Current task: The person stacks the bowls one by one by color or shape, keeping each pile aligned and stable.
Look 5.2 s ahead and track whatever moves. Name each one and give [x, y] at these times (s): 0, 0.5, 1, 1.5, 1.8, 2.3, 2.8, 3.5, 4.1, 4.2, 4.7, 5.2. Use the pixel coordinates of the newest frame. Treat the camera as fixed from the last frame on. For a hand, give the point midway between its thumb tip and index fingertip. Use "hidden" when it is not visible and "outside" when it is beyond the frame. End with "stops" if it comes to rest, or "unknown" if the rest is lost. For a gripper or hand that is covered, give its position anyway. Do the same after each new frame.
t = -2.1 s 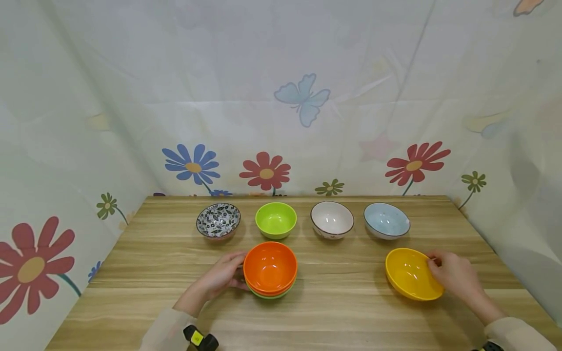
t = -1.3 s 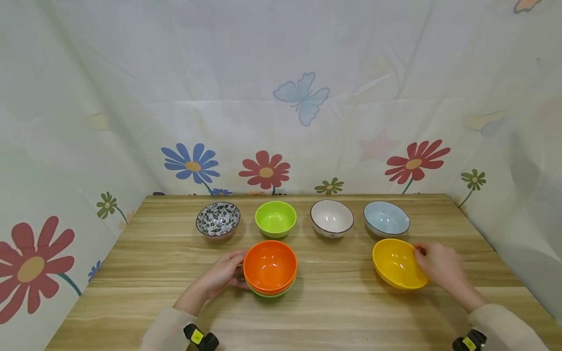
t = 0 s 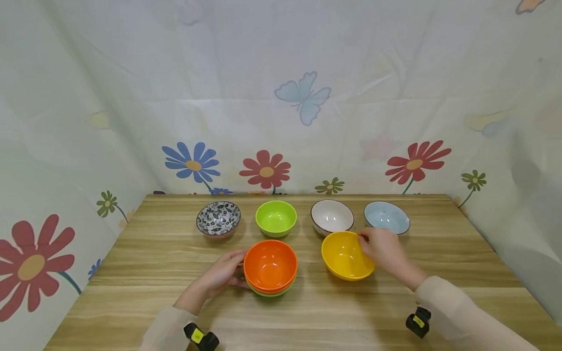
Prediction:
yellow plastic bowl: [348, 255] [332, 248] [321, 242] [311, 237] [304, 237] [290, 241] [281, 250] [275, 257] [272, 260] stops
right hand: [359, 235] [343, 227] [333, 220] [323, 215] [317, 215] [304, 217] [295, 225] [288, 232] [283, 234] stops

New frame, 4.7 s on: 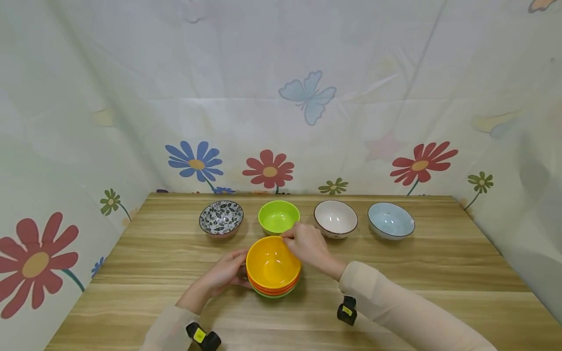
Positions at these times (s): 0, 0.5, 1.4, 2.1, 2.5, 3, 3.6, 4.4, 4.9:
left hand: [262, 250] [262, 249] [262, 250] [261, 250] [261, 250] [260, 251] [261, 250] [259, 252] [246, 252]
right hand: [287, 236] [287, 237] [288, 230] [297, 239] [298, 243] [299, 248] stops

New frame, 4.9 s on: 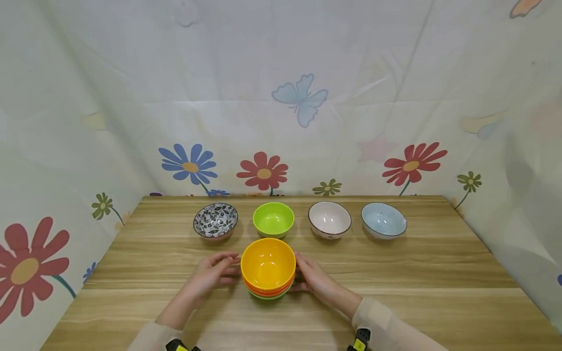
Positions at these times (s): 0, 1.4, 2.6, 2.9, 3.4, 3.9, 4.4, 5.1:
left hand: [241, 254] [200, 231] [207, 221] [208, 223] [207, 224] [207, 224] [207, 223] [214, 213]

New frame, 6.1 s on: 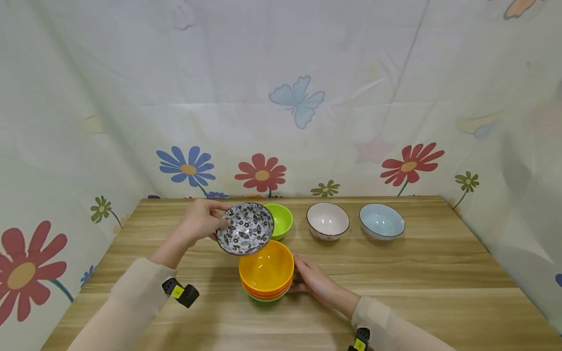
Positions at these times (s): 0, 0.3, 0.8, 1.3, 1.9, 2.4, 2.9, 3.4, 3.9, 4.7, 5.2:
black-and-white floral bowl: [244, 229] [251, 234] [261, 246] [264, 254] [265, 260] stops
left hand: [237, 215] [244, 220] [253, 229] [257, 237] stops

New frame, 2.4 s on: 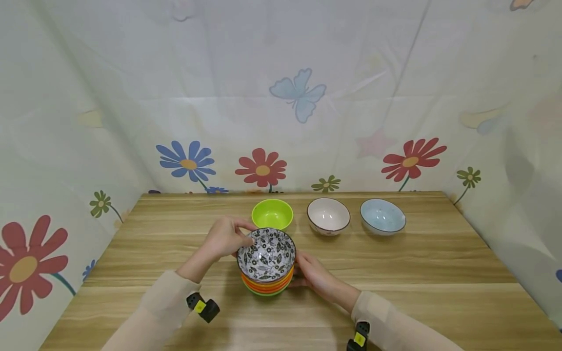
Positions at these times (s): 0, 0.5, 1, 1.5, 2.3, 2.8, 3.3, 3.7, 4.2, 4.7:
left hand: [262, 235] [262, 235] [262, 235] [262, 235] [262, 236] [262, 234] [259, 216] [256, 207] [255, 202] [251, 202]

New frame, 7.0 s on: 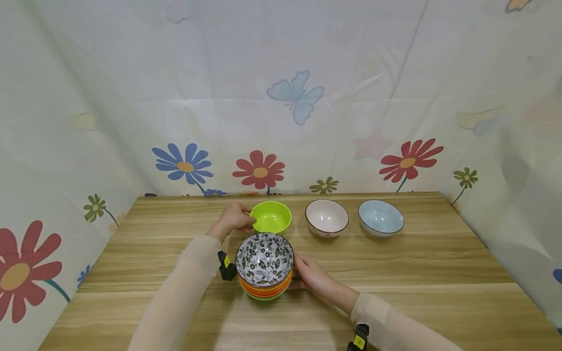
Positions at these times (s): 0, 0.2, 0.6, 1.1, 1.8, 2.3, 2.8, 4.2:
lime green plastic bowl: [270, 218] [270, 218] [270, 218] [268, 219] [258, 215] [247, 215] [242, 215] [247, 218]
left hand: [261, 216] [261, 217] [261, 217] [257, 215] [246, 212] [236, 209] [230, 203] [240, 199]

